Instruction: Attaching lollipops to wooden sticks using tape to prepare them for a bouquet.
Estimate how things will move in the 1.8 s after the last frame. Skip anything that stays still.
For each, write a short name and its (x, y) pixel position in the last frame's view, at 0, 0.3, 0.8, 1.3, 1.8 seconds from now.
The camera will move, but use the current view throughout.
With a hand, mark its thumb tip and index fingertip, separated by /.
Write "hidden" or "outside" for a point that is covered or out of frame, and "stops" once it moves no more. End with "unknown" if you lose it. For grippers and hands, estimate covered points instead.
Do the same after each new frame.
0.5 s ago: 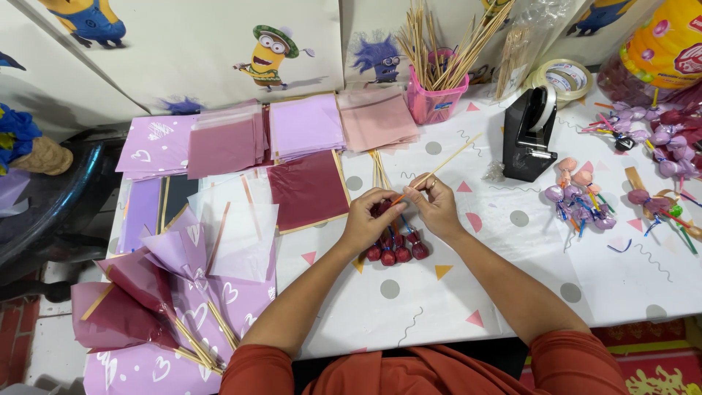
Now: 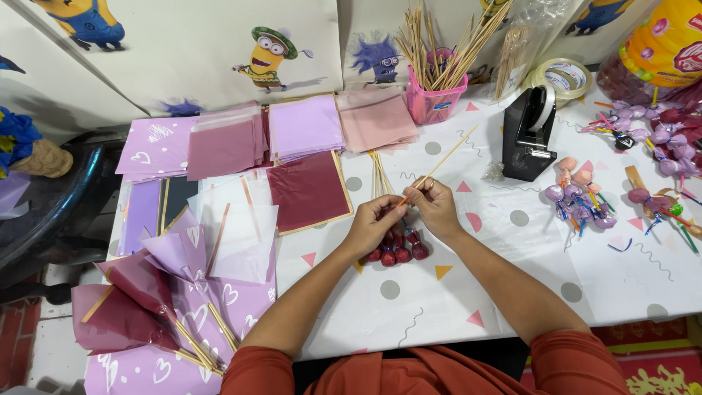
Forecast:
red lollipop taped to a wooden skewer: (424, 178) (420, 176) (425, 176) (426, 175) (404, 185)
left hand: (404, 207)/(408, 206) (392, 197)/(400, 207) (403, 204)/(409, 202) (403, 208)/(408, 202) (366, 183)/(376, 185)
right hand: (407, 187)/(410, 196) (423, 176)/(403, 177) (414, 180)/(415, 190) (416, 177)/(416, 186) (403, 191)/(410, 206)

